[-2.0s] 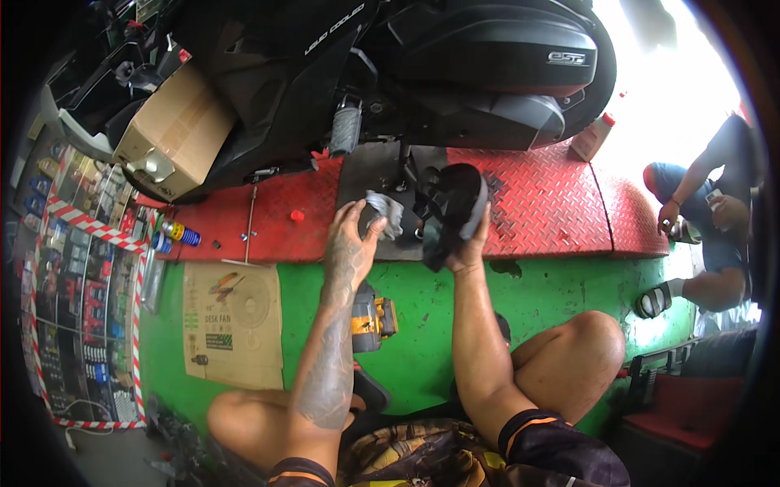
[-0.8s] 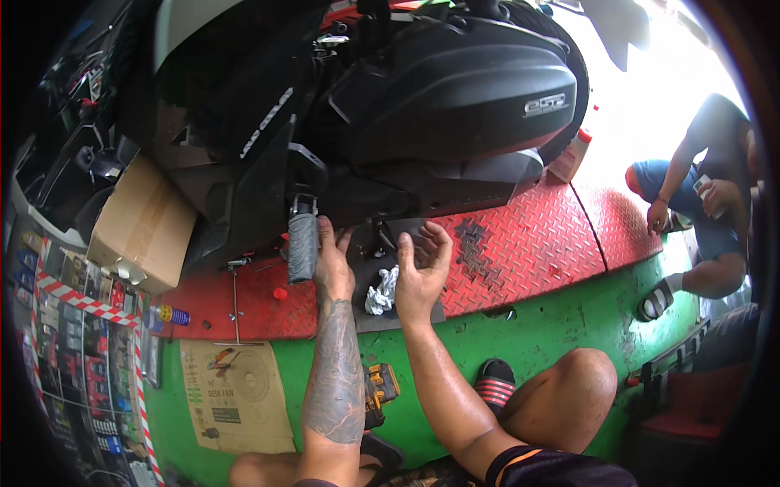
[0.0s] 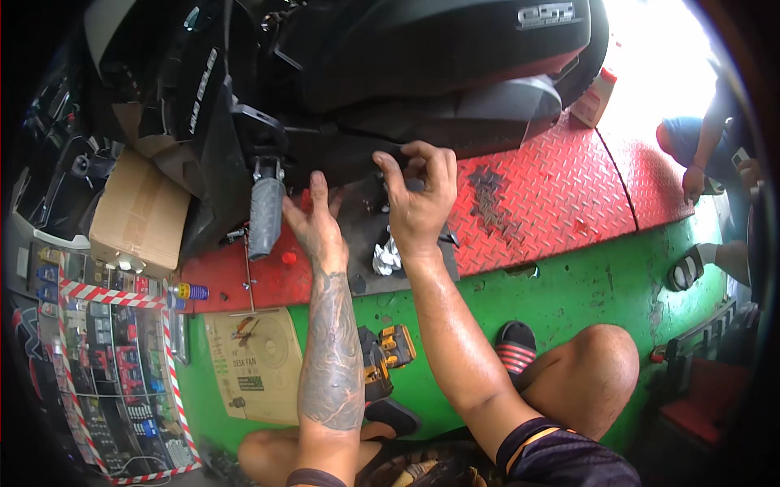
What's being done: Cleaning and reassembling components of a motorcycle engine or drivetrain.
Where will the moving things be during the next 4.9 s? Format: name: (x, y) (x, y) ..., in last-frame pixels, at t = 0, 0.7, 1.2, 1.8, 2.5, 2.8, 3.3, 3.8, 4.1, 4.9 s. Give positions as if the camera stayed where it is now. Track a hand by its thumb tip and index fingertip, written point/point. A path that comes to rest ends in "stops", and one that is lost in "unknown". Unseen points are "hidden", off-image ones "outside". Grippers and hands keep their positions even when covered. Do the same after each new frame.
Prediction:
black plastic engine cover: (341, 156) (316, 145) (347, 146) hidden hidden hidden (342, 154) stops
metal L-shaped hex key: hidden hidden (338, 293) (338, 293) (338, 293) (338, 293) (298, 290) (328, 272) (330, 267) (345, 273)
small silver bolt: hidden hidden hidden hidden hidden hidden hidden (350, 231) (354, 230) (369, 237)
left hand: (318, 176)/(285, 180) (315, 172)/(314, 182) (246, 280)/(242, 278) (258, 288)/(254, 284) (247, 273)/(243, 268) (307, 290)/(302, 281) (294, 313)/(291, 309) (307, 306)/(307, 298) (309, 297)/(307, 287) (325, 307)/(331, 300)
right hand: (381, 159)/(406, 153) (344, 153)/(339, 148) (344, 172)/(345, 160) (250, 291)/(248, 283) (253, 261)/(252, 267) (323, 237)/(317, 241) (378, 226)/(365, 225) (357, 225)/(349, 221) (359, 232)/(353, 227) (370, 239)/(368, 231)

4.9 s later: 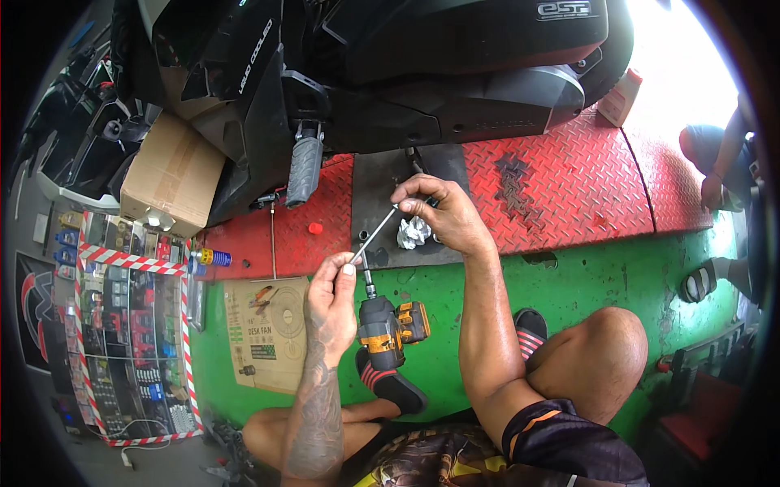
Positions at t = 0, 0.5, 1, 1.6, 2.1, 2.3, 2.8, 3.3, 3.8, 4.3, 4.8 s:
metal L-shaped hex key: (372, 236) (385, 234) (418, 199) (418, 193) (418, 189) (411, 191) (410, 189) (415, 190) (418, 189) (410, 190) (420, 187)
small silver bolt: (397, 205) (399, 196) (415, 142) (414, 137) (413, 137) (413, 138) (412, 139) hidden hidden hidden hidden
left hand: (349, 267)/(356, 262) (372, 265)/(376, 259) (422, 219)/(429, 221) (426, 195)/(426, 199) (423, 190)/(425, 195) (419, 187)/(425, 194) (423, 178)/(429, 192) (423, 174)/(430, 188) (414, 176)/(424, 181) (402, 169)/(423, 188) (412, 175)/(425, 185)
right hand: (398, 206)/(397, 199) (401, 201)/(394, 195) (423, 152)/(410, 169) (418, 146)/(409, 168) (421, 150)/(402, 157) (416, 149)/(402, 157) (422, 147)/(402, 158) (419, 142)/(404, 158) (422, 139)/(405, 154) stops

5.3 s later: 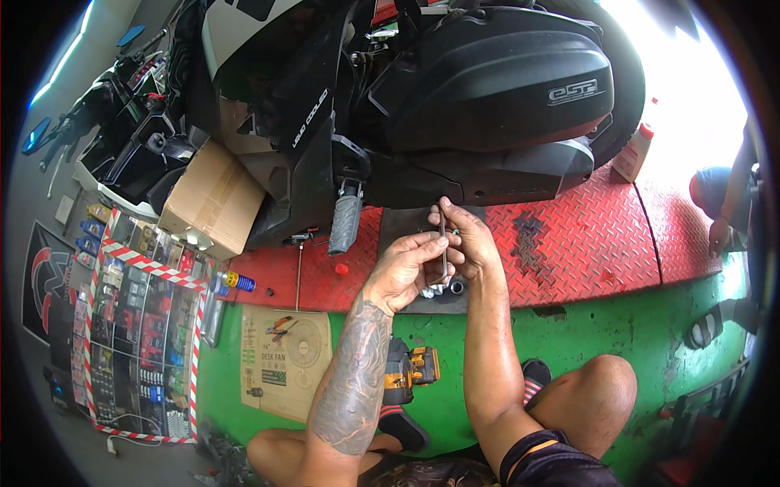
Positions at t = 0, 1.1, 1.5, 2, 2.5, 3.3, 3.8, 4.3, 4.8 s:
metal L-shaped hex key: (444, 243) (387, 296) (384, 301) (380, 309) (400, 247) (399, 242) (388, 249) (382, 253) (386, 248)
small silver bolt: hidden (401, 266) (396, 271) (394, 283) (397, 213) hidden hidden hidden hidden
left hand: (441, 238)/(457, 244) (377, 324)/(380, 316) (371, 327)/(375, 321) (363, 331)/(372, 328) (397, 268)/(409, 277) (389, 236)/(402, 242) (391, 237)/(399, 245) (385, 239)/(388, 244) (385, 236)/(393, 244)
right hand: (451, 199)/(436, 214) (408, 264)/(401, 264) (398, 270)/(395, 269) (392, 282)/(391, 277) (404, 221)/(398, 232) (396, 211)/(389, 223) (389, 211)/(381, 226) (387, 207)/(378, 219) (393, 206)/(382, 219)

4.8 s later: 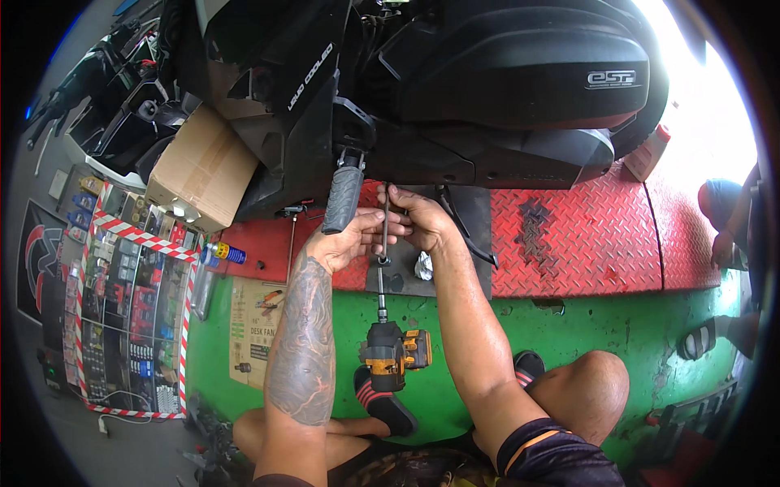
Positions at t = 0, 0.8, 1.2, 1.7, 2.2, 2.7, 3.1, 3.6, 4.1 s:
metal L-shaped hex key: (385, 225) (383, 227) (383, 225) (383, 239) (383, 241) (372, 248) (364, 238) (357, 211) (361, 202)
small silver bolt: hidden hidden hidden hidden (401, 210) (389, 220) (373, 203) hidden hidden
left hand: (385, 212)/(392, 221) (383, 211)/(387, 217) (383, 214)/(390, 221) (382, 249)/(385, 252) (368, 267)/(369, 265) (356, 268)/(359, 267) (358, 259)/(359, 257) (361, 197)/(362, 203) (363, 193)/(366, 195)
right hand: (395, 181)/(382, 194) (389, 186)/(379, 198) (389, 186)/(384, 202) (422, 218)/(417, 214) (411, 203)/(395, 207) (395, 211)/(382, 213) (378, 200)/(365, 202) (374, 165)/(362, 176) (368, 161)/(358, 180)

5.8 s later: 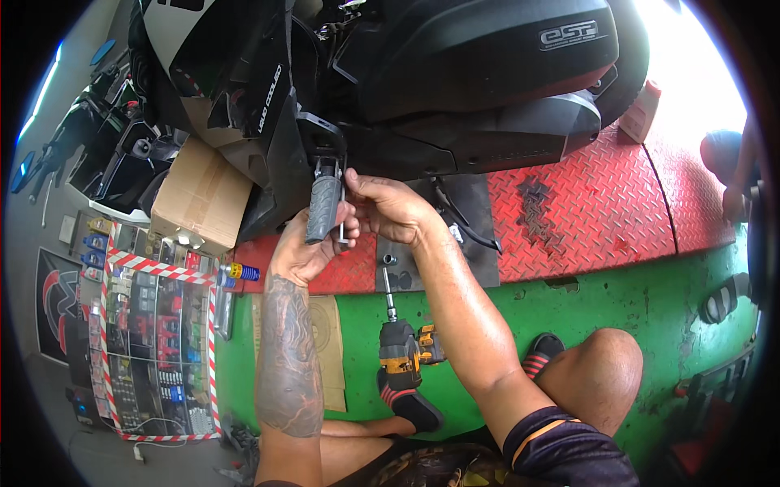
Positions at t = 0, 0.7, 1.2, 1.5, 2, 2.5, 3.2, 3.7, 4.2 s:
metal L-shaped hex key: (342, 209) (344, 217) (346, 223) (347, 226) (342, 213) stops
left hand: (339, 205)/(350, 207) (351, 210)/(369, 213) (346, 229)/(355, 217) (327, 243)/(355, 230) (339, 237)/(342, 216) (330, 242)/(368, 230) (305, 246)/(358, 234) (320, 239)/(340, 224) (343, 239)/(343, 228)
right hand: (347, 169)/(342, 189) (368, 172)/(353, 179) (359, 186)/(348, 188) (351, 180)/(337, 184) (349, 179)/(335, 190) (351, 179)/(337, 186) (344, 187)/(332, 193) (344, 189)/(330, 194) (341, 193)/(331, 195)

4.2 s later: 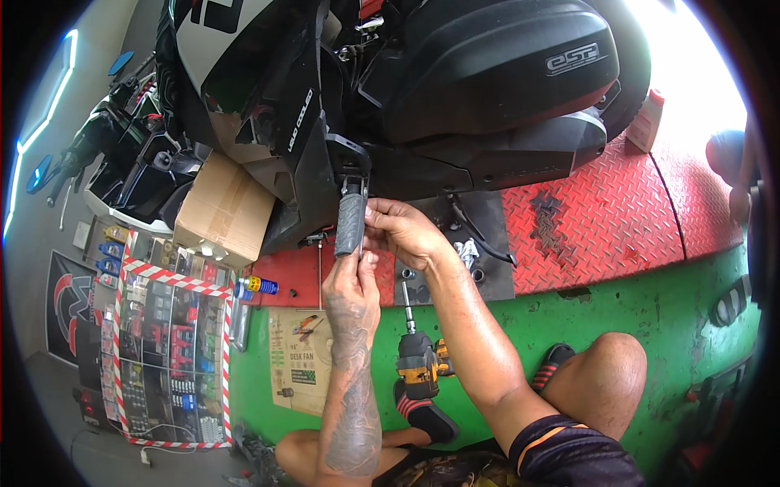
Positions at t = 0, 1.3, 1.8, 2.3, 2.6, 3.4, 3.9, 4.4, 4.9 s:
metal L-shaped hex key: (363, 229) (459, 221) (434, 211) (437, 222) (430, 215) (425, 218) (423, 220) (432, 209) (426, 217)
left hand: (366, 254)/(365, 244) (406, 216)/(418, 212) (401, 198)/(415, 204) (402, 196)/(407, 208) (406, 195)/(412, 201) (402, 213)/(395, 208) (403, 204)/(409, 213) (406, 199)/(419, 204) (401, 199)/(410, 208)
right hand: (364, 210)/(354, 212) (462, 224)/(459, 217) (457, 214)/(452, 210) (448, 223)/(444, 222) (443, 221)/(444, 219) (382, 221)/(389, 214) (431, 229)/(432, 226) (452, 215)/(453, 213) (441, 226)/(442, 224)

